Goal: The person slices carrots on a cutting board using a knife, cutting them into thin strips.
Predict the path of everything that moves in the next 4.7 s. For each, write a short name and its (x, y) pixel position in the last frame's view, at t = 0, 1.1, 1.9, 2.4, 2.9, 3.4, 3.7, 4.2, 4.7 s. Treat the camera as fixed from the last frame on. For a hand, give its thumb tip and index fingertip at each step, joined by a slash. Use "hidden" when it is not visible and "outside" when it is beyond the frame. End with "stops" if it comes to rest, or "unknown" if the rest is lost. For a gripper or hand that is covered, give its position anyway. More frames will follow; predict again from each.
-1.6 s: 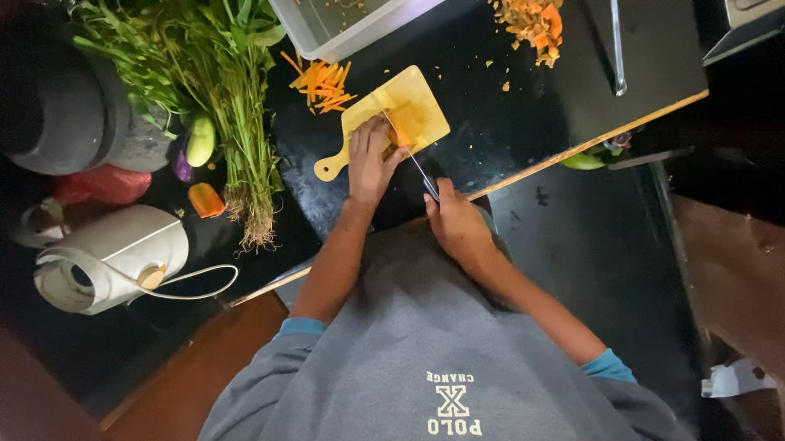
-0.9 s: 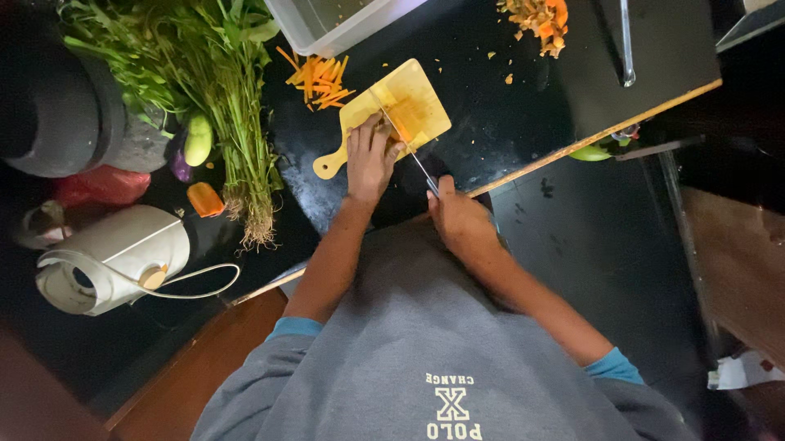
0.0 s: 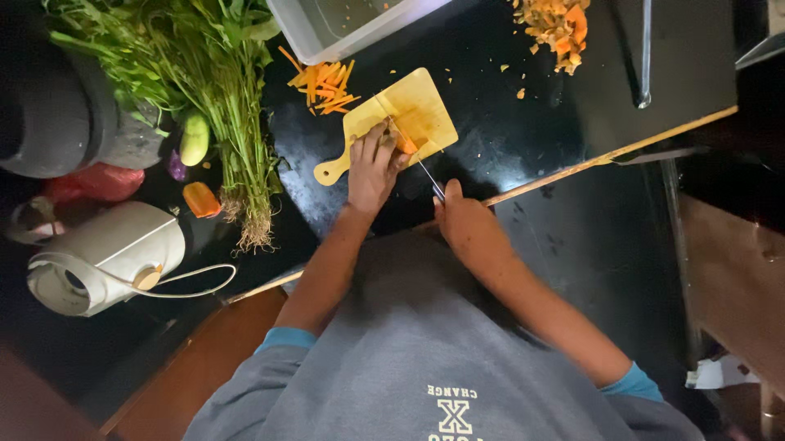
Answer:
kitchen knife with black handle: (421, 163) (420, 167) (415, 146) (424, 150) (426, 153) (421, 153) (413, 151) (421, 160) (426, 150)
right hand: (435, 199)/(452, 196) (438, 201)/(453, 197) (437, 191)/(454, 187) (454, 195)/(471, 189) (452, 197)/(468, 189) (447, 195)/(462, 188) (440, 187)/(456, 176) (447, 206)/(461, 187) (448, 198)/(464, 193)

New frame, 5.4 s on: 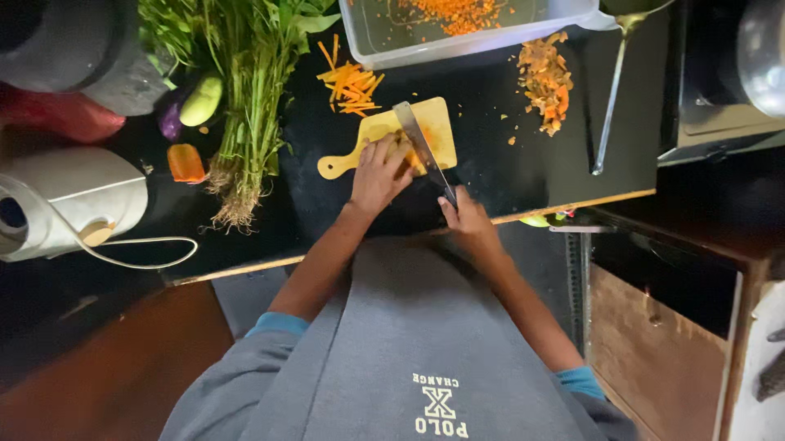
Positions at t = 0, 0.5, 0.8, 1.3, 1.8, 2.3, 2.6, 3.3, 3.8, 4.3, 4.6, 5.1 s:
kitchen knife with black handle: (427, 157) (452, 161) (452, 164) (450, 168) (432, 165) (426, 163) (425, 163) (449, 163) (444, 165) (443, 167) (440, 167) (433, 179)
left hand: (410, 173)/(406, 142) (407, 170)/(403, 149) (405, 164)/(402, 142) (409, 160)/(398, 146) (408, 160)/(404, 131) (412, 161)/(403, 131) (407, 161)/(402, 132) (409, 161)/(405, 140) (404, 160)/(405, 138) (407, 143)/(401, 121) (405, 157)/(401, 127) (413, 169)/(416, 147)
right hand: (441, 201)/(455, 202) (458, 206)/(470, 209) (456, 213)/(464, 217) (454, 214)/(464, 219) (440, 214)/(449, 211) (436, 211)/(446, 213) (436, 212)/(446, 212) (454, 212)/(459, 215) (449, 213)/(457, 212) (448, 215)/(455, 215) (447, 217)/(454, 217) (439, 218)/(449, 212)

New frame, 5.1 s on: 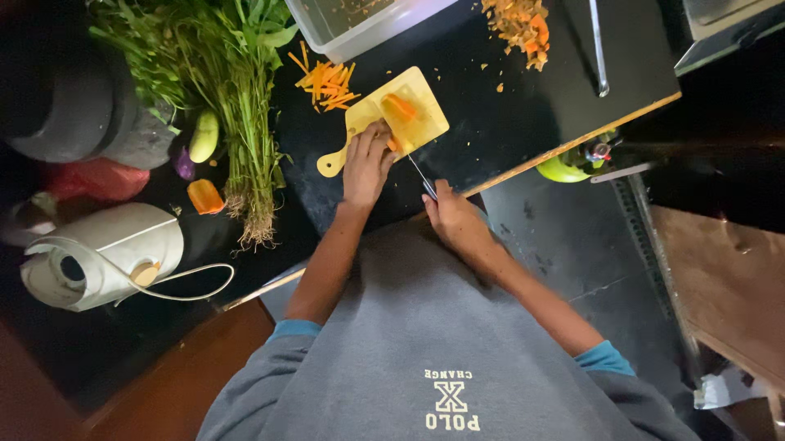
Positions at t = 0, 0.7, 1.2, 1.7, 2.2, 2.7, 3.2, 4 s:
kitchen knife with black handle: (411, 160) (408, 158) (408, 148) (404, 144) (404, 154) (402, 159) (402, 169) (406, 157)
right hand: (426, 197)/(437, 190) (427, 199)/(447, 202) (425, 182)/(445, 187) (419, 179)/(439, 181) (424, 194)/(442, 199) (426, 201)/(443, 203) (423, 212)/(437, 209) (423, 194)/(439, 190)

